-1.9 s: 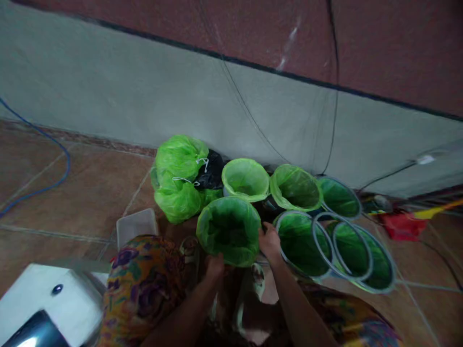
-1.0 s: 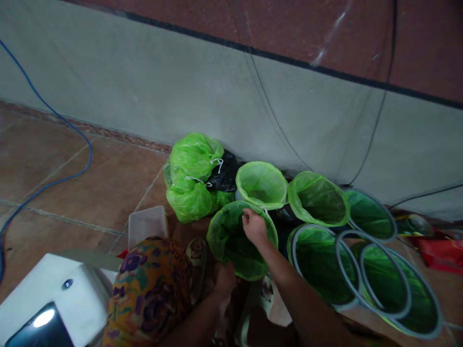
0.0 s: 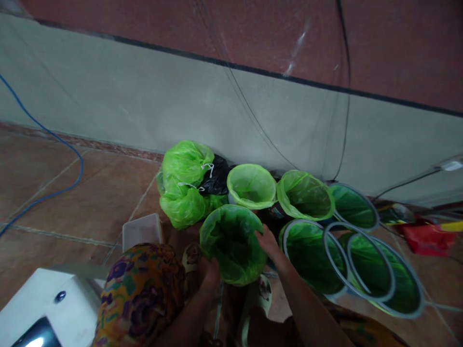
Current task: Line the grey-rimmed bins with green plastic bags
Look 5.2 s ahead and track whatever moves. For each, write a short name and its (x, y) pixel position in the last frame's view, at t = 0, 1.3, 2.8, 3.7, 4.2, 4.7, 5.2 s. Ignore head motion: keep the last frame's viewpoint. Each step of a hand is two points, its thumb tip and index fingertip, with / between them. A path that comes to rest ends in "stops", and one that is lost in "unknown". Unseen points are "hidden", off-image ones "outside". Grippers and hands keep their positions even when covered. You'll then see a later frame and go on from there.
left hand: (212, 258)/(214, 257) (214, 216)/(217, 211) (222, 208)/(217, 195) (221, 210)/(223, 213) (229, 198)/(230, 203) (229, 209)/(229, 208) (237, 207)/(238, 207)
right hand: (260, 229)/(259, 225) (232, 232)/(230, 228) (256, 237)/(263, 236) (253, 220)/(252, 218) (248, 208)/(245, 208) (250, 212)/(248, 209) (246, 212)/(245, 209)

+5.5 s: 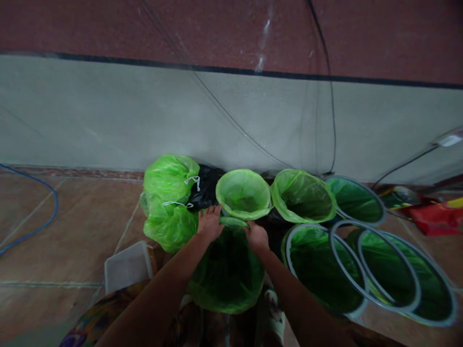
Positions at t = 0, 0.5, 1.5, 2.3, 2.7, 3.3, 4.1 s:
green plastic bag: (227, 264) (233, 272) (233, 273) (232, 258) (234, 258) (233, 263) (232, 263)
small round waste bin: (227, 271) (233, 278) (234, 280) (232, 264) (233, 268) stops
left hand: (223, 225)/(222, 208) (222, 226)/(219, 217) (224, 218)/(226, 218) (221, 228)/(219, 208) (224, 208)/(223, 210) (220, 225)/(222, 222) (212, 230)/(209, 228)
right hand: (247, 229)/(247, 228) (252, 230)/(253, 225) (247, 223)/(244, 222) (259, 238)/(258, 239) (257, 218)/(254, 219) (250, 231)/(248, 226) (244, 223)/(242, 221)

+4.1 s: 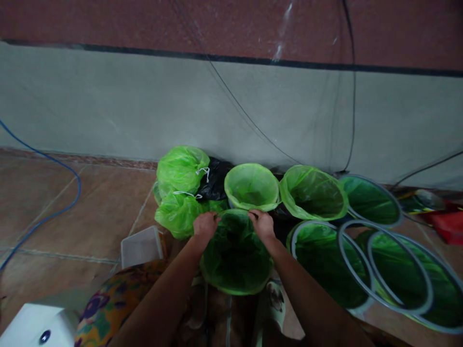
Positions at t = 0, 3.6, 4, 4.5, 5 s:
grey plastic bin rim ring: (385, 267) (237, 261) (237, 260) (238, 252) (239, 255)
left hand: (218, 219)/(215, 217) (202, 255)/(205, 258) (200, 256)/(204, 254) unknown
right hand: (249, 215)/(248, 214) (236, 302)/(231, 296) (267, 268)/(268, 256) (274, 262)/(275, 250) (275, 262)/(278, 258)

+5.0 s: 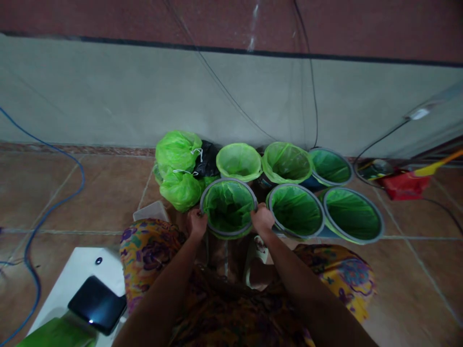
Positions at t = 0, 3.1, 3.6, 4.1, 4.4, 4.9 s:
grey plastic bin rim ring: (229, 207) hidden hidden (203, 217) (226, 208) (228, 202)
right hand: (256, 212)/(259, 210) (237, 208)/(242, 202) (256, 211)/(254, 214) (260, 202)/(255, 204) (254, 193)/(254, 191) (255, 195)/(254, 191)

